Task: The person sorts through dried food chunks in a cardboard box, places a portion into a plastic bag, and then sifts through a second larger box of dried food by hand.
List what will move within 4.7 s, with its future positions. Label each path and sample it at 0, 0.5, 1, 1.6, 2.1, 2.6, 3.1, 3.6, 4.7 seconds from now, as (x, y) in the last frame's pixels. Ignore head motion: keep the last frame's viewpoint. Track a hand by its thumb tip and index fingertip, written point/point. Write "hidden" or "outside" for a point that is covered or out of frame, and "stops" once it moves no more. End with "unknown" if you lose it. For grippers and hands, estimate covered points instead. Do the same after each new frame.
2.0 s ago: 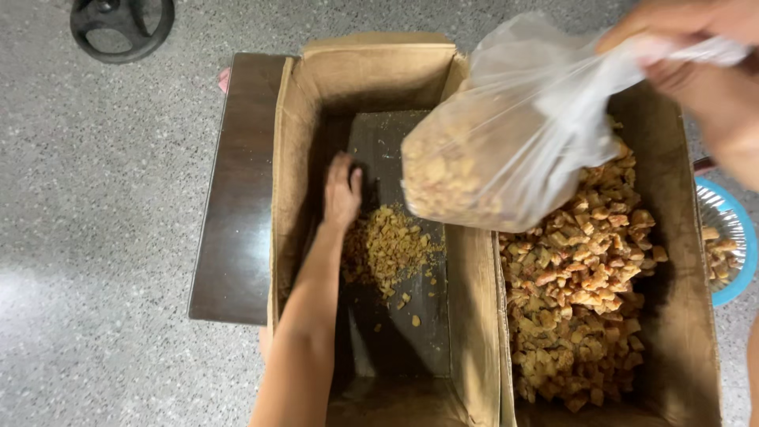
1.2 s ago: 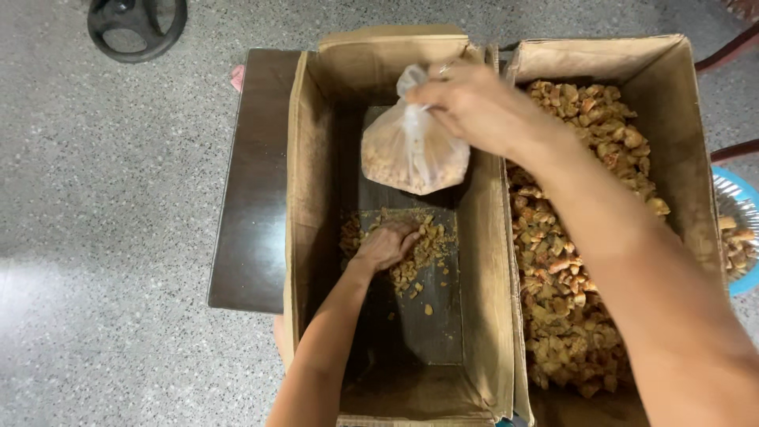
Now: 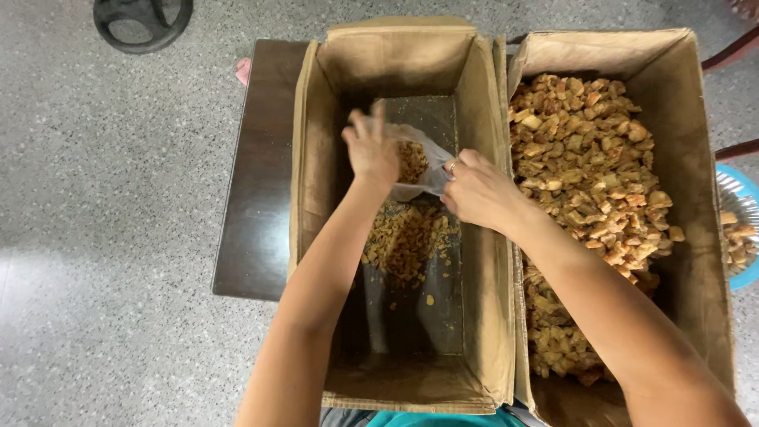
clear plastic bag of dried food: (413, 164) (383, 152) (384, 153) (382, 154) (379, 142) (376, 150) (387, 146) stops
pile of dried food crumbs: (406, 240) (406, 240) (393, 240) (394, 242) (388, 239) (389, 246) (389, 246) (406, 237) (402, 226)
left hand: (385, 156)/(382, 138) (341, 169)/(338, 135) (340, 170)/(341, 122) (348, 171)/(339, 123) (345, 180)/(341, 120) (344, 177)/(338, 117) (343, 170)/(339, 117) (347, 170)/(342, 117) (350, 171)/(342, 119)
right hand: (452, 201)/(464, 198) (452, 180)/(449, 164) (399, 249)/(397, 220) (389, 249)/(382, 227) (381, 163)/(374, 163) (396, 123)/(401, 118) (358, 212)/(349, 210) (367, 242)/(366, 222) (388, 255)/(376, 247)

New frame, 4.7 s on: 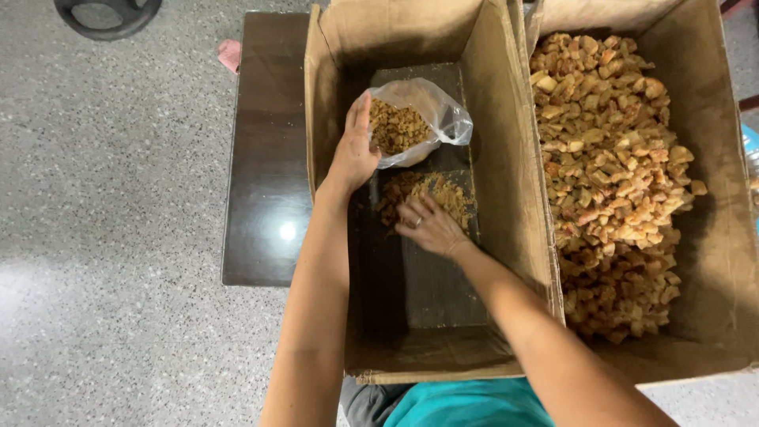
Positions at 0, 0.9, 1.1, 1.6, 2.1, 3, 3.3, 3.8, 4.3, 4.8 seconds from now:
pile of dried food crumbs: (425, 202) (419, 202) (415, 202) (410, 195) (411, 209) (418, 205) (418, 205) (418, 205) (412, 203) (428, 202)
left hand: (372, 147)/(364, 91) (374, 148)/(369, 91) (373, 152)/(370, 93) (374, 150)/(370, 93) (374, 148)/(368, 90) (381, 156)/(365, 86) (382, 157)/(366, 86) (386, 138)/(354, 80) stops
right hand: (411, 232)/(398, 225) (442, 186)/(457, 171) (430, 185)/(453, 160) (402, 218)/(403, 200) (411, 201)/(410, 195) (381, 100)/(376, 95) (401, 99)/(405, 93) (459, 162)/(454, 163) (413, 196)/(416, 187) (393, 210)/(391, 198)

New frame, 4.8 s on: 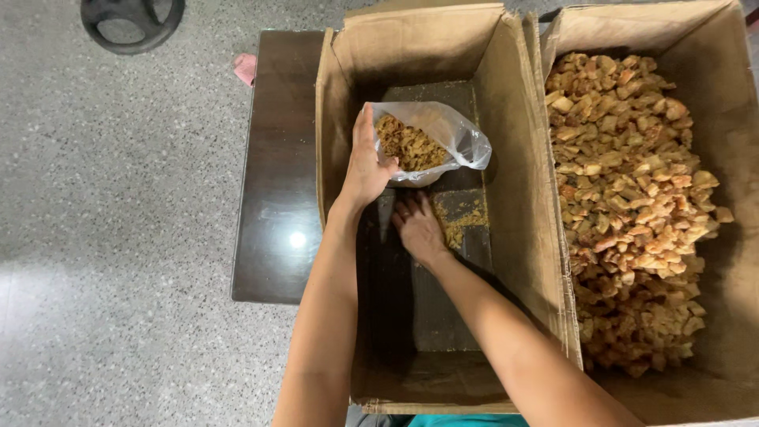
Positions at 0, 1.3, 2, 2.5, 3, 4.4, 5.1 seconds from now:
pile of dried food crumbs: (436, 221) (426, 209) (442, 219) (435, 232) stops
right hand: (400, 226)/(398, 213) (395, 223)/(398, 203) (432, 198)/(428, 189) (407, 108)/(411, 108) (453, 133)/(453, 122) (447, 190)/(451, 182) (407, 214)/(410, 199)

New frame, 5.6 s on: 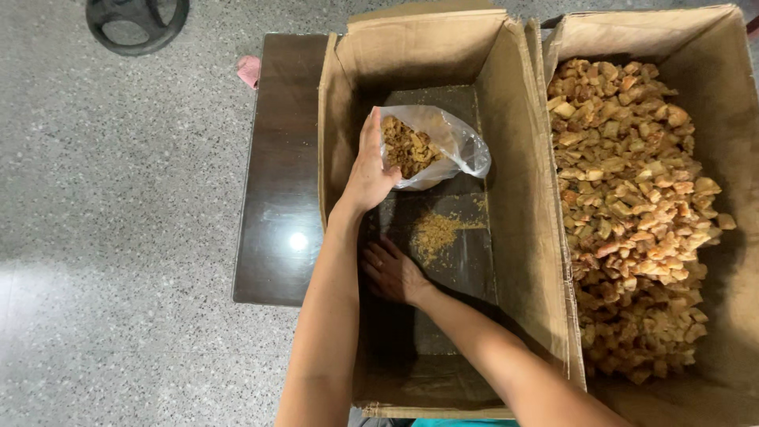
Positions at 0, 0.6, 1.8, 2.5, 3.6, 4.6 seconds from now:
pile of dried food crumbs: (435, 232) (435, 232) (424, 212) (441, 219) stops
right hand: (372, 285)/(366, 262) (387, 220)/(382, 210) (391, 216)/(390, 203) (427, 203)/(433, 217) (453, 137)/(453, 132) (416, 251)/(417, 243)

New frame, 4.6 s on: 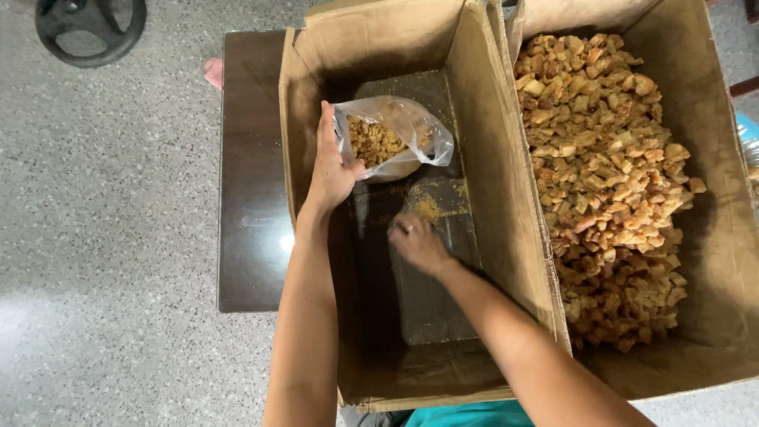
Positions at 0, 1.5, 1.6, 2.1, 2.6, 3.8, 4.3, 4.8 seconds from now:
left hand: (358, 164)/(325, 101) (370, 158)/(329, 100) (367, 154)/(326, 96) (351, 169)/(335, 143) (403, 240)/(383, 219) (416, 260)/(410, 255) (420, 275)/(412, 266) (404, 230)/(395, 221)
right hand: (397, 244)/(397, 235) (440, 196)/(444, 175) (441, 201)/(447, 183) (422, 221)/(427, 230) (439, 185)/(435, 184) (447, 213)/(449, 213) (432, 239)/(434, 246) (440, 172)/(436, 176)

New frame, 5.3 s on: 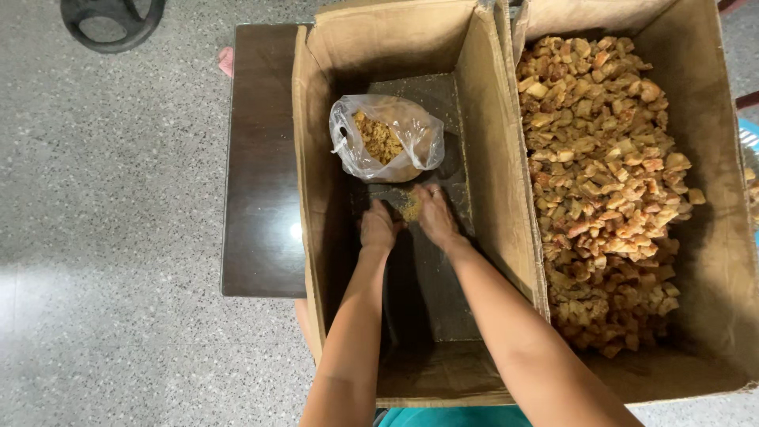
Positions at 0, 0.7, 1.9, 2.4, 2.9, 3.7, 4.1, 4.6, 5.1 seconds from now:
pile of dried food crumbs: (410, 208) (410, 210) (422, 214) (419, 226) (379, 136) hidden hidden hidden hidden
left hand: (404, 228)/(380, 209) (401, 225)/(386, 186) (425, 212)/(433, 204) (419, 230)/(429, 222) (377, 209)/(372, 228) (370, 212)/(371, 192) (382, 247)/(369, 223) (376, 234)/(369, 217) (390, 226)/(389, 204)
right hand: (429, 204)/(416, 184) (428, 227)/(435, 191) (424, 195)/(415, 196) (419, 203)/(406, 211) (380, 112)/(379, 121) (396, 117)/(390, 112) (422, 205)/(438, 184) (392, 209)/(394, 192) (440, 184)/(440, 150)

